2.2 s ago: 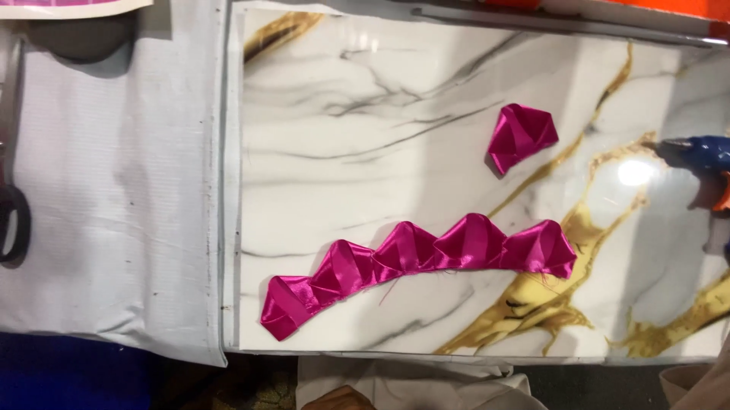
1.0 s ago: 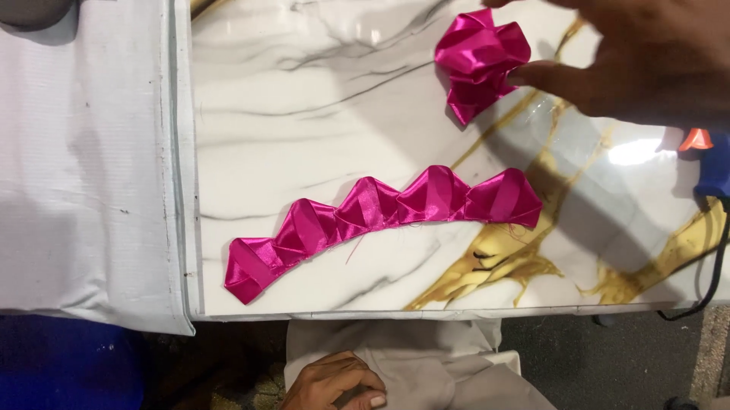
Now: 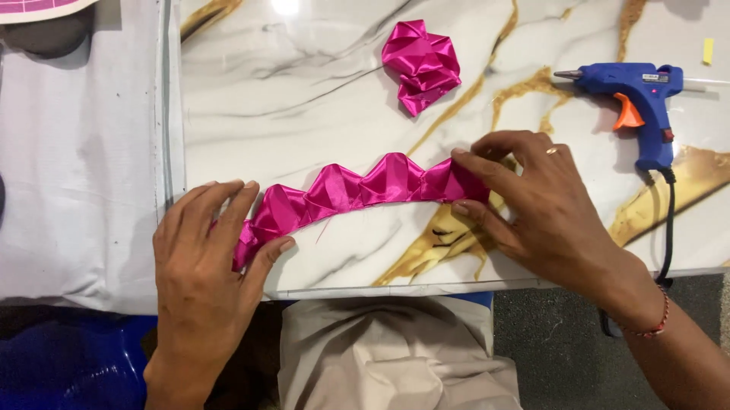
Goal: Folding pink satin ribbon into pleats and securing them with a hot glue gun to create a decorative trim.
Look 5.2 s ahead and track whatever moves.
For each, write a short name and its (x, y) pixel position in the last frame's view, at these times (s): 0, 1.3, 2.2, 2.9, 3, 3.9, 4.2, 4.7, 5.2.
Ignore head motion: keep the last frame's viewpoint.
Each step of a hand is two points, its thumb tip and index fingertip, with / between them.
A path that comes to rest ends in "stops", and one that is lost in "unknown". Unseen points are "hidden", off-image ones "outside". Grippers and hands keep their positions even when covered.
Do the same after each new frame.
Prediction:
pink pleated ribbon trim strip: (338, 190) (348, 221) (292, 219) (288, 221) (285, 220) stops
blue hot glue gun: (641, 93) (641, 93) (641, 93) (641, 93) (641, 93) (638, 88) (641, 85) (620, 133) (542, 162)
left hand: (291, 236)/(255, 189) (281, 241)/(255, 220) (250, 293)/(212, 230) (418, 238)/(431, 181) (422, 236)/(430, 179) (432, 240)/(433, 184) (429, 242)/(431, 196) (414, 237)/(427, 193) (409, 233)/(419, 190)
right hand: (456, 211)/(456, 156) (452, 197)/(455, 180) (421, 185)/(401, 136) (448, 220)/(432, 184) (448, 211)/(429, 182) (646, 117)/(677, 102) (651, 119)/(671, 100) (617, 178)/(619, 137) (538, 180)/(529, 147)

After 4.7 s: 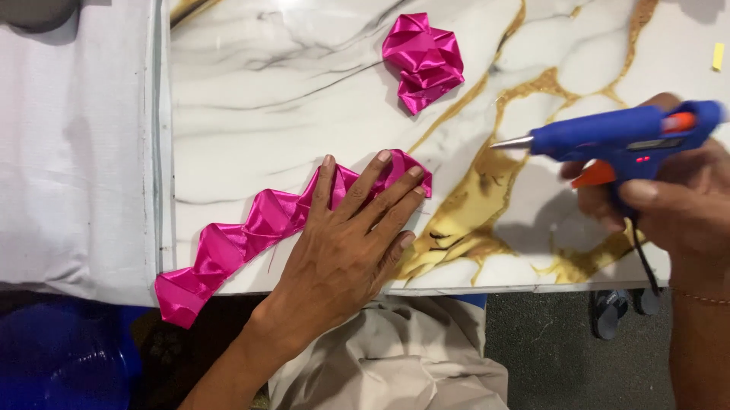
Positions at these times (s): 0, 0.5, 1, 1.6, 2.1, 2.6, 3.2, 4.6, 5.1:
blue hot glue gun: (627, 139) (545, 165) stops
right hand: (622, 186)/(627, 143) (541, 183)/(533, 149) (534, 190)/(526, 154) (536, 191)/(532, 152) (535, 192)/(525, 151) (537, 194)/(527, 154) (535, 199)/(533, 150) (529, 193)/(535, 144) (533, 196)/(538, 144)

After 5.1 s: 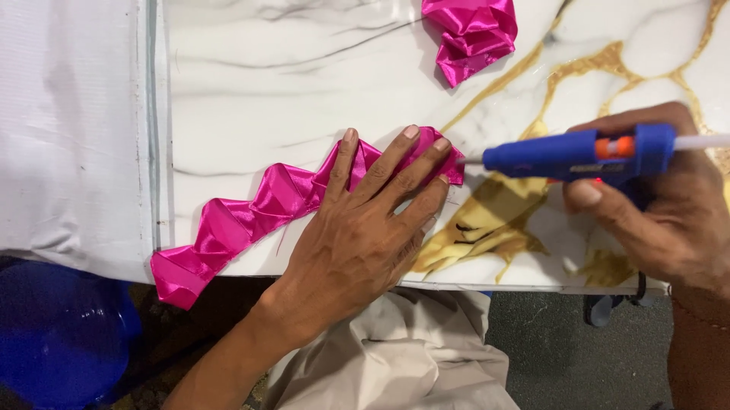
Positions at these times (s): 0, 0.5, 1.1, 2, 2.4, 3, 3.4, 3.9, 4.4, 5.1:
blue hot glue gun: (595, 158) (587, 161) (600, 156) (591, 182) (596, 182) (583, 183) (586, 180) (590, 178) (594, 162) (611, 139)
right hand: (583, 193)/(594, 133) (578, 193)/(589, 134) (586, 187)/(606, 128) (580, 213)/(597, 154) (582, 213)/(601, 156) (574, 211)/(583, 158) (572, 209)/(590, 154) (582, 214)/(597, 155) (579, 197)/(606, 139) (585, 169)/(608, 119)

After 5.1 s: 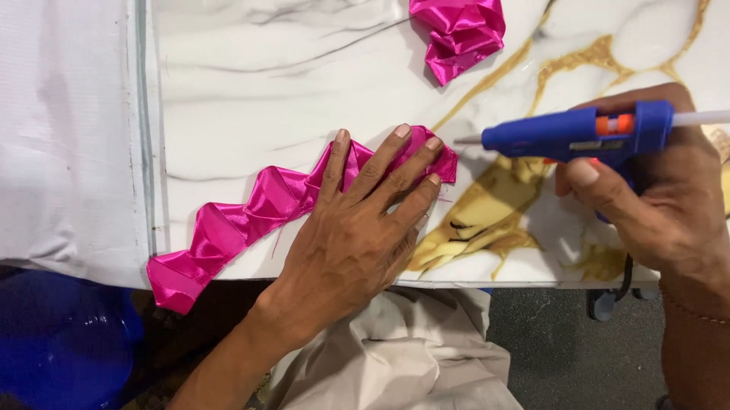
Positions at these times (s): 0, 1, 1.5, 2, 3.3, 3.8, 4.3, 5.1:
blue hot glue gun: (593, 136) (722, 72) (707, 78) stops
folded pink satin ribbon piece: (456, 15) (456, 15) (456, 15) outside (573, 158) (499, 175) (491, 170) (490, 169)
left hand: (419, 222)/(442, 177) (429, 226)/(438, 192) (419, 225)/(445, 186) (421, 224)/(439, 187) (418, 225)/(439, 186) (418, 226)/(441, 182) (418, 227)/(443, 180) (418, 226)/(450, 183)
right hand: (575, 165)/(597, 115) (714, 88)/outside (501, 49)/outside outside (557, 168)/(573, 118) (487, 183)/(479, 114) (474, 180)/(473, 111) (476, 178)/(473, 116)

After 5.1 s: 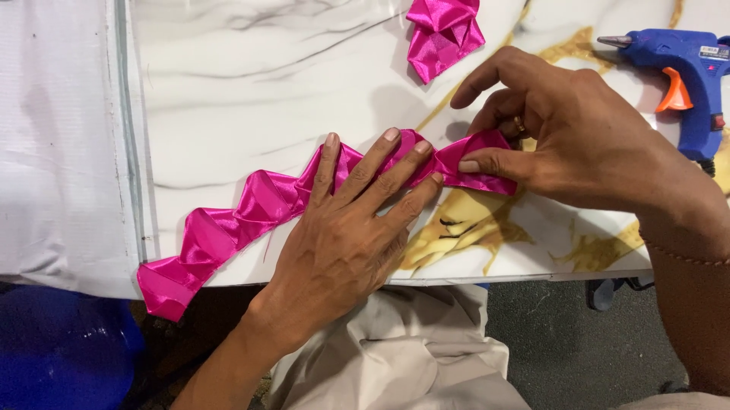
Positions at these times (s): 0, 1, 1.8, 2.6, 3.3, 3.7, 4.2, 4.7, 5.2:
folded pink satin ribbon piece: (477, 163) (468, 148) (470, 141) (471, 143) (470, 138) (474, 147) stops
left hand: (409, 222)/(438, 178) (419, 219)/(439, 171) (421, 216)/(442, 169) (415, 218)/(441, 168) (417, 215)/(439, 171) (417, 223)/(441, 171) (414, 214)/(439, 163) (417, 211)/(433, 155) (415, 211)/(434, 155)
right hand: (464, 172)/(458, 110) (449, 187)/(445, 152) (457, 182)/(446, 150) (464, 216)/(446, 148) (469, 220)/(444, 148) (472, 180)/(450, 153) (454, 192)/(458, 156) (455, 188)/(445, 159) (455, 180)/(440, 160)

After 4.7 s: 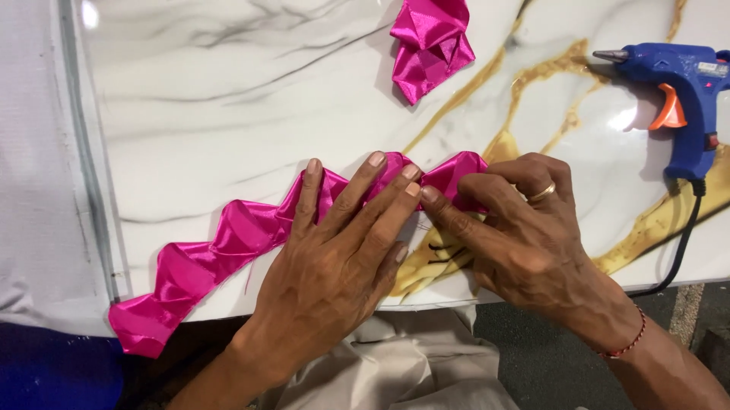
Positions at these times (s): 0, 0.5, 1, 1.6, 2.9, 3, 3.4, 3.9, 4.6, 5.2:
pink pleated ribbon trim strip: (276, 220) (276, 220) (276, 220) (276, 220) (276, 220) (276, 220) (276, 220) (276, 220) (288, 225) (282, 240)
folded pink satin ribbon piece: (459, 179) (459, 179) (460, 178) (458, 175) (462, 174) (461, 172) (465, 179) (473, 195) (486, 205) (504, 206)
left hand: (401, 243)/(416, 189) (399, 242)/(416, 189) (402, 245)/(420, 187) (406, 242)/(420, 189) (409, 244)/(424, 186) (407, 243)/(422, 186) (414, 245)/(428, 192) (390, 229)/(381, 158) (400, 218)/(462, 135) (465, 266)/(453, 156)
right hand: (440, 216)/(429, 189) (440, 210)/(424, 190) (450, 222)/(443, 191) (453, 219)/(429, 199) (447, 203)/(433, 173) (448, 202)/(432, 172) (447, 212)/(436, 182) (470, 196)/(457, 148) (447, 215)/(428, 170) (458, 226)/(466, 214)

